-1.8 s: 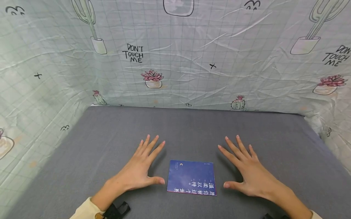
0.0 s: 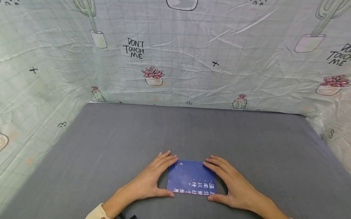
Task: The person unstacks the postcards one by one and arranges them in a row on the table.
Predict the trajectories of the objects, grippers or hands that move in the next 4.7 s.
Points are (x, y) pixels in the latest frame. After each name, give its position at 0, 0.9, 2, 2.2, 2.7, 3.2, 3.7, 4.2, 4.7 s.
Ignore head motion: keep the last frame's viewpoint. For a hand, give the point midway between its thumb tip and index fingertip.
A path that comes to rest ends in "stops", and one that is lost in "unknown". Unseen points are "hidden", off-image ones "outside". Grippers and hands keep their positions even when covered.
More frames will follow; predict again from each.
blue postcard: (191, 177) (193, 178) (183, 161) (179, 156) (167, 141) (155, 129) (147, 124) (144, 125) (143, 127)
left hand: (175, 178) (176, 179) (163, 163) (158, 158) (149, 143) (141, 131) (135, 125) stops
right hand: (204, 181) (207, 182) (202, 167) (197, 161) (185, 146) (171, 133) (162, 127) (159, 128) (155, 129)

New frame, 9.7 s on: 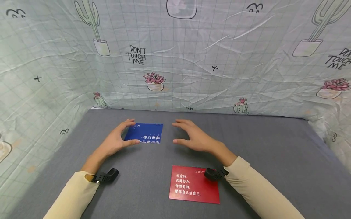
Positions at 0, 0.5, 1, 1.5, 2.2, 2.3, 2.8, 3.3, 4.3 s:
left hand: (136, 133) (152, 144) (166, 162) (172, 173) (177, 181) stops
right hand: (172, 133) (178, 146) (190, 160) (198, 171) (201, 180) (201, 181) (206, 186) stops

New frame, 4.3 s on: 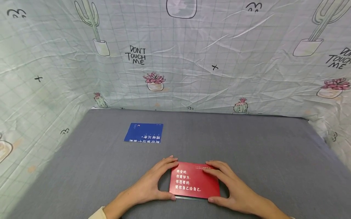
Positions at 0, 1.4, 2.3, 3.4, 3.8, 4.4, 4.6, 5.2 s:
red postcard: (195, 179) (192, 167) (189, 146) (185, 134) (184, 134) stops
left hand: (177, 181) (173, 170) (171, 147) (169, 134) stops
right hand: (205, 186) (208, 174) (204, 152) (197, 139) (194, 138) (192, 137) stops

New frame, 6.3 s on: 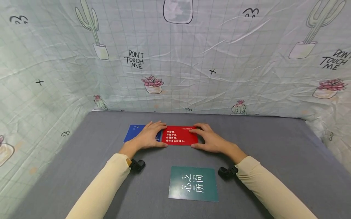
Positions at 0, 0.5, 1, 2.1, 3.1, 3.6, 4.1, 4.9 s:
left hand: (166, 136) (167, 135) (170, 144) (175, 172) (178, 185) (178, 183) stops
right hand: (190, 139) (191, 137) (193, 144) (201, 171) (205, 188) stops

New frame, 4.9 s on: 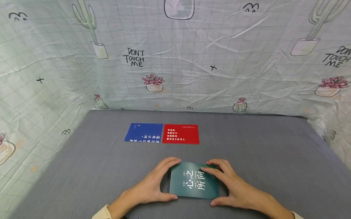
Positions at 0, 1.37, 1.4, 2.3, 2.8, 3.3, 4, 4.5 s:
green postcard with four large characters: (194, 180) (201, 161) (201, 160) (215, 139) (219, 136) stops
left hand: (179, 180) (183, 164) (184, 163) (198, 141) (204, 136) stops
right hand: (206, 186) (215, 168) (216, 166) (228, 145) (230, 141) (230, 140) (227, 138) (227, 138)

